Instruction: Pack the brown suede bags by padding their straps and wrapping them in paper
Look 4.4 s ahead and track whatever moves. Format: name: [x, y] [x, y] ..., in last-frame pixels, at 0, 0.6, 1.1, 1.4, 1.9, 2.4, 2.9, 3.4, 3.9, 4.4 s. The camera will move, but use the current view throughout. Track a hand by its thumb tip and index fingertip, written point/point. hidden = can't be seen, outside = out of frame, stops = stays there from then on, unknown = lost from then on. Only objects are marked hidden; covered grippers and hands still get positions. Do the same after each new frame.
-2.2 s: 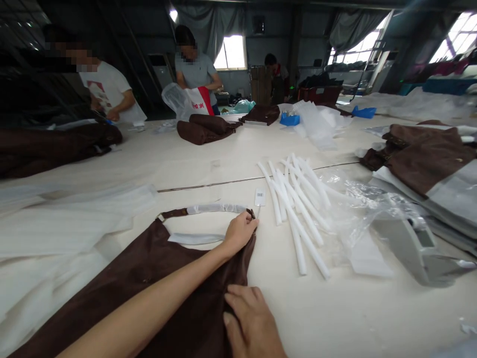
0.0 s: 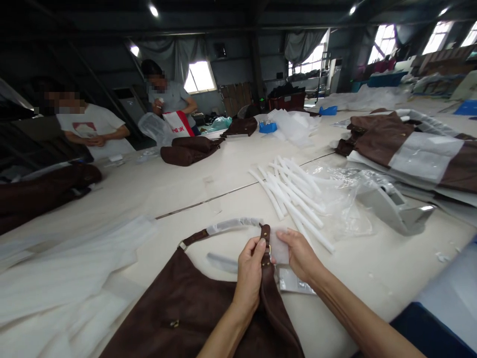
brown suede shoulder bag: [201, 313] [204, 307] [211, 300] [211, 301] [210, 305] [206, 304] [198, 312] [194, 319] [179, 335] [173, 333]
small white foam wrapping sheet: [279, 247] [267, 238] [265, 237] [262, 240] [268, 239] [254, 238] [252, 243] [264, 246] stops
left hand: [267, 239]/[267, 244] [258, 234]/[246, 228] [260, 227]/[260, 229] [263, 233]/[258, 231] [270, 230]/[263, 229] [262, 230]/[260, 230] [264, 238]/[266, 236] [263, 236]/[269, 243] [255, 235]/[264, 240] [256, 236]/[261, 245]
right hand: [275, 231]/[274, 237] [269, 235]/[270, 229] [271, 234]/[270, 227] [269, 232]/[268, 227] [281, 227]/[277, 229] [267, 231]/[270, 246] [263, 235]/[265, 248] [262, 244]/[265, 252] [257, 259]/[257, 257] [269, 237]/[272, 242]

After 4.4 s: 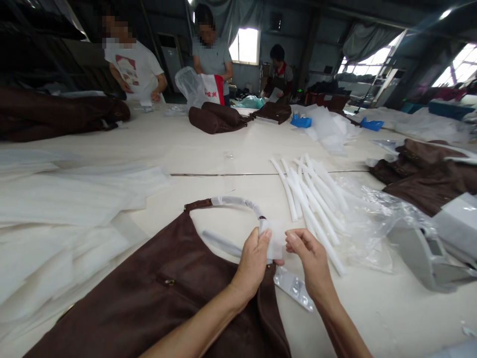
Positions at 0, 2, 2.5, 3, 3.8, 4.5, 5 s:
brown suede shoulder bag: [171, 293] hidden [208, 264] [200, 274] [210, 273] [200, 275] [202, 299]
small white foam wrapping sheet: [274, 241] hidden [289, 250] [288, 253] [284, 251] [292, 261] [294, 254]
right hand: [289, 235]/[286, 240] outside [422, 284]/[420, 297] [296, 250]/[304, 264] [290, 251]/[290, 259] [284, 253]/[285, 256] unknown

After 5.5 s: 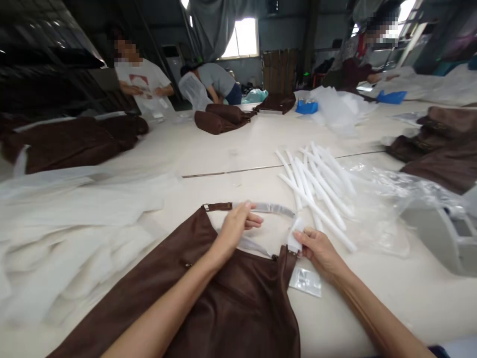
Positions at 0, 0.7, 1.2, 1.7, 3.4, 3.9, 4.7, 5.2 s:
brown suede shoulder bag: [212, 303] [209, 289] [219, 279] [225, 271] hidden hidden [205, 308] [199, 305]
small white foam wrapping sheet: [297, 235] [298, 236] [298, 236] [294, 227] [312, 237] stops
small white foam wrapping sheet: hidden hidden hidden hidden [373, 219] [406, 217] [253, 253] [228, 228]
left hand: [253, 201]/[258, 208] [194, 192]/[193, 192] [206, 201]/[204, 205] [195, 200]/[201, 203] unknown
right hand: [295, 232]/[295, 239] [306, 263]/[300, 244] [303, 268]/[301, 254] [309, 245]/[308, 239] [372, 217]/[378, 215] [410, 217]/[421, 222] [251, 258]/[254, 250] [228, 233]/[226, 224]

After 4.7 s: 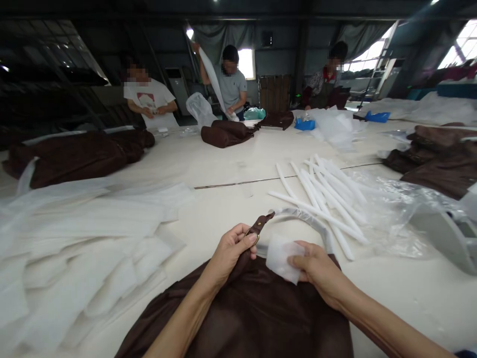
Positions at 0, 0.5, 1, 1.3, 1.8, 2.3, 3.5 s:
brown suede shoulder bag: [246, 313] [236, 313] [235, 323] [233, 322] [227, 328] [235, 314] [239, 320]
small white foam wrapping sheet: [283, 258] [258, 233] [254, 239] [261, 248] [262, 252] [262, 245] [265, 251]
left hand: [258, 235]/[253, 240] [258, 238]/[239, 230] [251, 234]/[255, 232] [254, 237]/[261, 238] [259, 247]/[262, 246] [258, 242]/[269, 246] [267, 259]/[271, 261]
right hand: [284, 262]/[283, 255] [263, 237]/[258, 229] [264, 245]/[259, 244] [268, 252]/[265, 254] [285, 253]/[269, 248] [267, 243]/[266, 248] [269, 259]/[266, 257]

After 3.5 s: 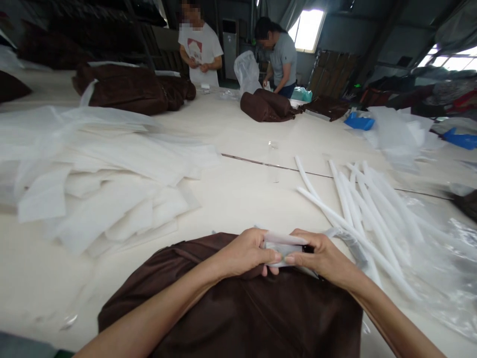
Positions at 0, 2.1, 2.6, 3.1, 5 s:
brown suede shoulder bag: [238, 308] hidden hidden [261, 296] hidden
small white foam wrapping sheet: [283, 249] hidden hidden [282, 239] hidden
right hand: [287, 260]/[283, 255] outside outside outside unknown

